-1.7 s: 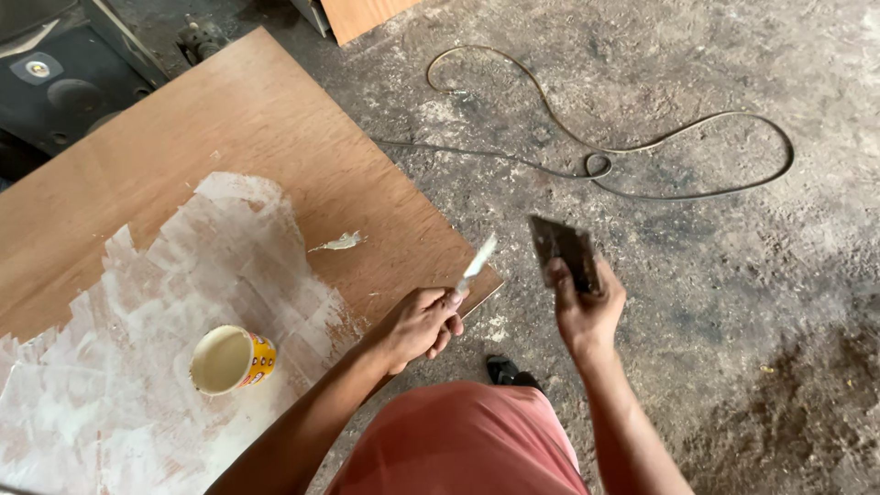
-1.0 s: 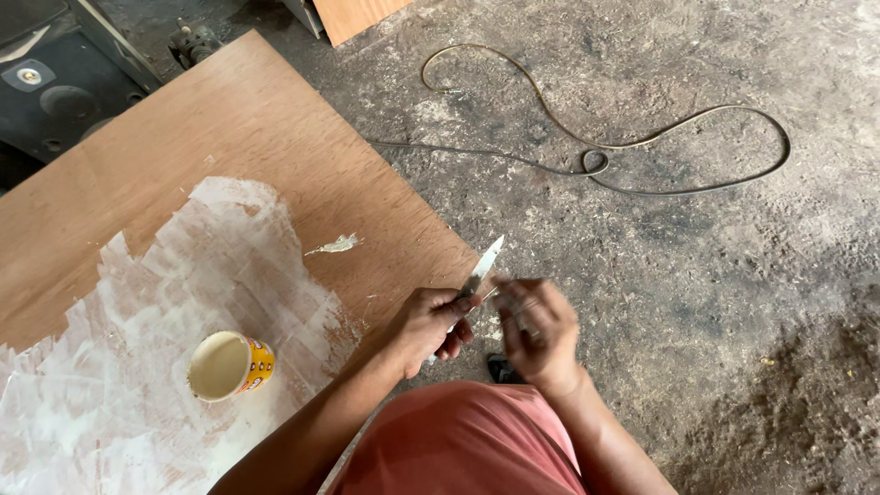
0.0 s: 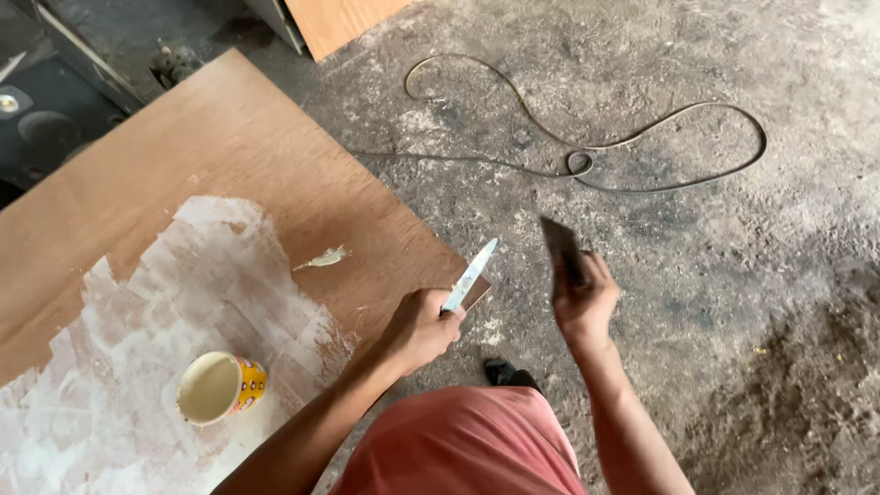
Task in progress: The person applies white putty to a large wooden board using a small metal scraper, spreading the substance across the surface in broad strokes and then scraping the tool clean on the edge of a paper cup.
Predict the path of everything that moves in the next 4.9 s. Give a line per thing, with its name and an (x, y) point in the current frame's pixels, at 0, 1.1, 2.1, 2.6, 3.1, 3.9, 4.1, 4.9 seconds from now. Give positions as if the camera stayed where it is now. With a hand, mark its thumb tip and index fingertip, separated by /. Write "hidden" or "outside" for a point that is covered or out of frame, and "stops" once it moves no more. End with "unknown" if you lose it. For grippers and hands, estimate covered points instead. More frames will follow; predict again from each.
pointed knife with dark handle: (465, 282) (491, 275) (482, 295) (480, 294) (483, 285) (432, 251) (375, 245) (340, 287)
flat rectangular metal scraper: (562, 249) (520, 296) (547, 273) (525, 284) (544, 285) (523, 272) (479, 287) (492, 202)
left hand: (460, 308)/(457, 320) (466, 305)/(474, 315) (464, 313)/(462, 322) (463, 311)/(458, 323) (461, 307)/(462, 324) (424, 284)/(429, 293) (377, 275)/(382, 286) (348, 323)/(352, 326)
right hand: (550, 256)/(552, 249) (520, 297)/(513, 288) (535, 285)/(530, 280) (531, 284)/(529, 288) (546, 284)/(544, 297) (524, 281)/(522, 281) (485, 297)/(475, 292) (488, 207)/(494, 216)

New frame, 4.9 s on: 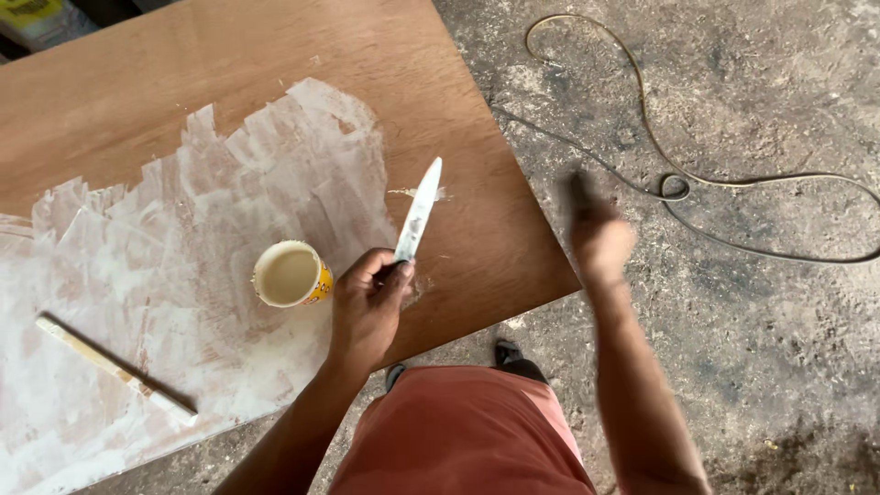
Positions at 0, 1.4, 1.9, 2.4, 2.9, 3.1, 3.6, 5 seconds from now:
pointed knife with dark handle: (414, 228) (540, 277) (546, 278) (536, 254) (546, 267) (556, 266) (548, 284) (559, 274)
flat rectangular metal scraper: (582, 197) (591, 296) (665, 255) (656, 282) (559, 315) (544, 313) (608, 283) (568, 325)
left hand: (410, 267)/(412, 271) (514, 287)/(525, 309) (519, 288)/(527, 314) (508, 283)/(529, 286) (510, 289)/(513, 296) (514, 293)/(518, 299) (515, 296)/(516, 309) (513, 297)/(515, 307)
right hand: (577, 201)/(576, 211) (601, 282)/(605, 286) (650, 267)/(677, 264) (646, 297)/(642, 299) (564, 303)/(551, 284) (565, 299)/(554, 293) (598, 281)/(593, 276) (563, 304)/(557, 296)

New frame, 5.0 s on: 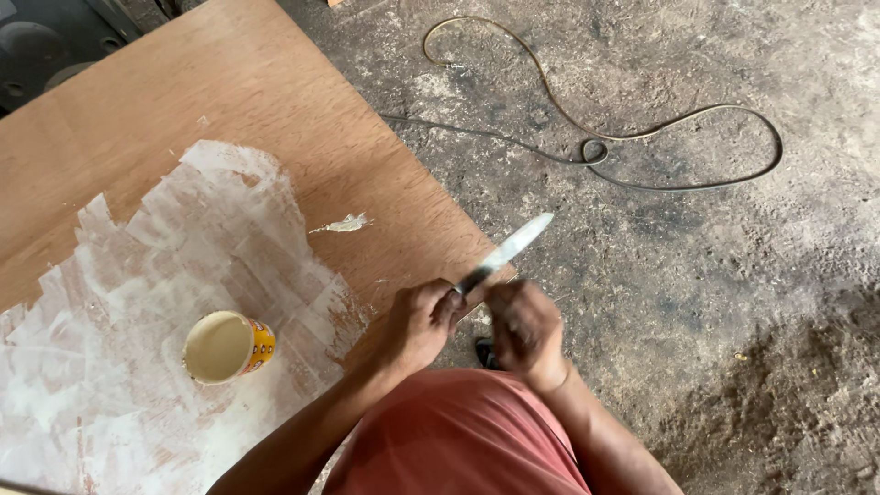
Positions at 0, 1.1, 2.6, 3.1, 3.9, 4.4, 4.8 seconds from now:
pointed knife with dark handle: (492, 263) (464, 274) (459, 292) (465, 283) (458, 294) (454, 298) (452, 304)
flat rectangular metal scraper: (509, 311) (477, 327) (482, 304) (460, 310) (475, 303) (483, 288) (525, 274)
left hand: (455, 295)/(460, 304) (441, 309)/(443, 313) (451, 315)/(441, 318) (451, 312)/(442, 317) (443, 321)/(438, 326) (445, 319)/(444, 323) (433, 323)/(430, 325)
right hand: (499, 292)/(491, 285) (476, 312)/(468, 302) (487, 295)/(479, 286) (476, 311)/(461, 294) (481, 304)/(471, 297) (494, 302)/(479, 282) (521, 275)/(519, 272)

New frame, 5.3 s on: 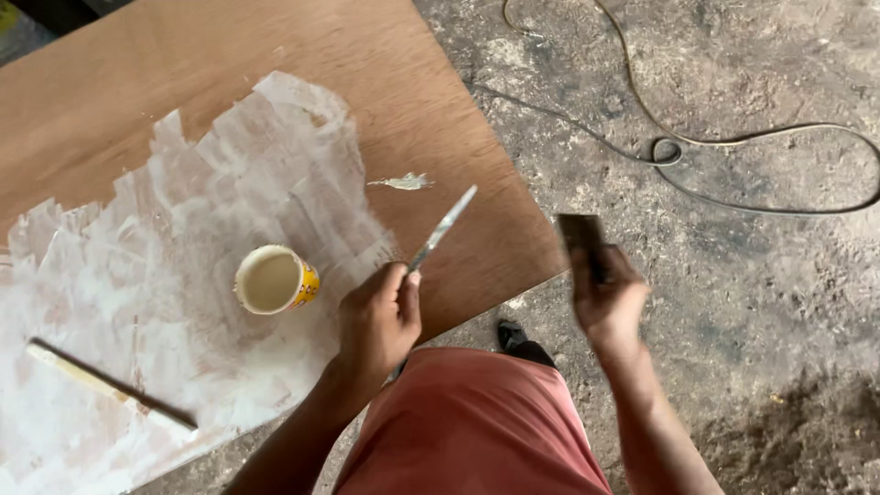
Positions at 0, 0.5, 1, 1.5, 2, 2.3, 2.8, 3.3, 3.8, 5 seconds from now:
pointed knife with dark handle: (430, 243) (328, 293) (380, 279) (528, 265) (664, 230) (604, 272) (591, 238) (582, 253) (567, 264) (531, 272)
flat rectangular metal scraper: (583, 243) (700, 200) (490, 324) (549, 333) (513, 280) (585, 256) (562, 245) (556, 243) (545, 236) (559, 237)
left hand: (414, 283)/(410, 286) (321, 328)/(322, 330) (403, 331)/(400, 315) (534, 330)/(518, 340) (506, 296)/(495, 265) (566, 283)/(590, 215) (548, 219)/(585, 190) (531, 212)/(574, 183) (509, 203)/(555, 175) (536, 231)/(565, 193)
right hand: (568, 252)/(563, 252) (676, 199)/(683, 213) (506, 318)/(504, 314) (549, 276)/(524, 276) (663, 239)/(653, 232) (621, 299)/(621, 263) (582, 299)/(588, 262) (577, 300)/(586, 262) (572, 310)/(573, 274) (571, 291)/(566, 263)

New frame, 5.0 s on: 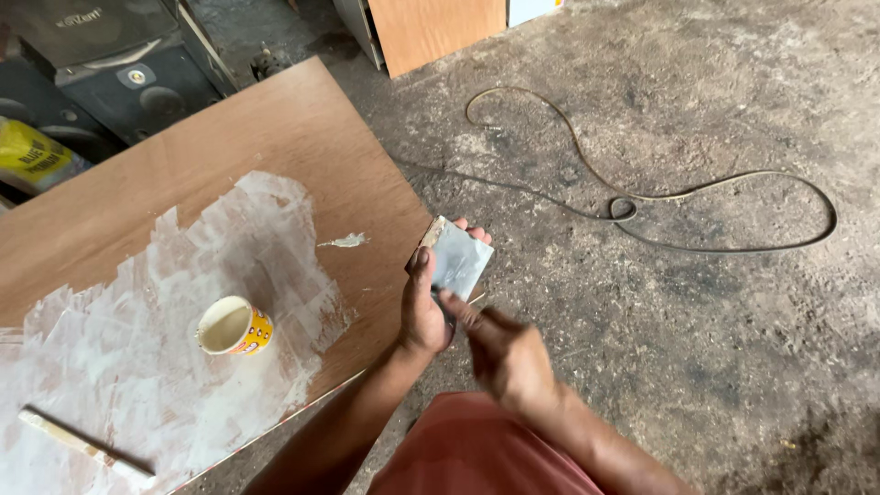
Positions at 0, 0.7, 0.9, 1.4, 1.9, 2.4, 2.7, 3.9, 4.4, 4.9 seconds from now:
pointed knife with dark handle: (440, 294) (438, 308) (442, 309) (461, 293) (575, 276) (542, 290) (532, 265) (472, 274) (454, 287) (468, 281)
flat rectangular metal scraper: (452, 260) (429, 253) (435, 254) (446, 271) (475, 285) (476, 264) (453, 254) (444, 263) (441, 261) (451, 273)
left hand: (420, 254)/(460, 225) (364, 244)/(431, 208) (371, 241)/(436, 210) (389, 244)/(457, 228) (441, 241)/(500, 238) (469, 294)/(485, 228) (428, 249)/(473, 207) (395, 247)/(461, 212) (391, 246)/(456, 214) (399, 253)/(469, 228)
right hand: (483, 310)/(466, 283) (483, 337)/(462, 295) (484, 344)/(462, 299) (492, 322)/(465, 283) (550, 285)/(544, 287) (516, 277)/(518, 292) (533, 290)/(524, 290) (488, 322)/(472, 285) (490, 327)/(460, 293) (494, 319)/(473, 286)

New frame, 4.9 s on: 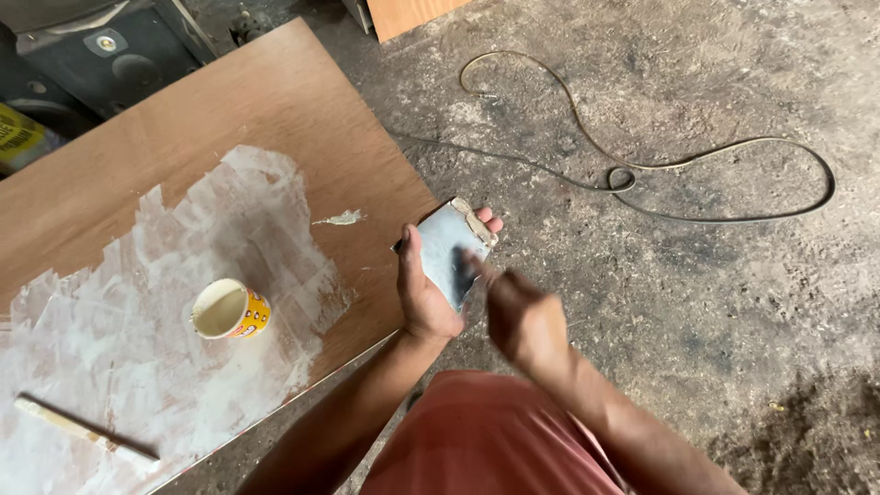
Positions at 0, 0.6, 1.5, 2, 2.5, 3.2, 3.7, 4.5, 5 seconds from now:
pointed knife with dark handle: (466, 258) (449, 281) (431, 270) (563, 229) (590, 224) (499, 265) (470, 284) (465, 275) (474, 288)
flat rectangular metal scraper: (450, 250) (428, 244) (449, 248) (508, 252) (475, 255) (468, 252) (462, 243) (462, 250) (447, 226)
left hand: (395, 229)/(467, 204) (368, 223)/(444, 197) (400, 232)/(464, 217) (494, 258)/(464, 216) (482, 253)/(489, 213) (431, 229)/(474, 206) (421, 225)/(463, 201) (413, 225)/(466, 201) (387, 211)/(444, 172)
right hand: (493, 298)/(473, 264) (486, 315)/(464, 278) (479, 298)/(458, 260) (534, 257)/(541, 252) (573, 245)/(580, 225) (516, 302)/(492, 267) (501, 315)/(479, 280) (497, 297)/(485, 262) (504, 306)/(486, 279)

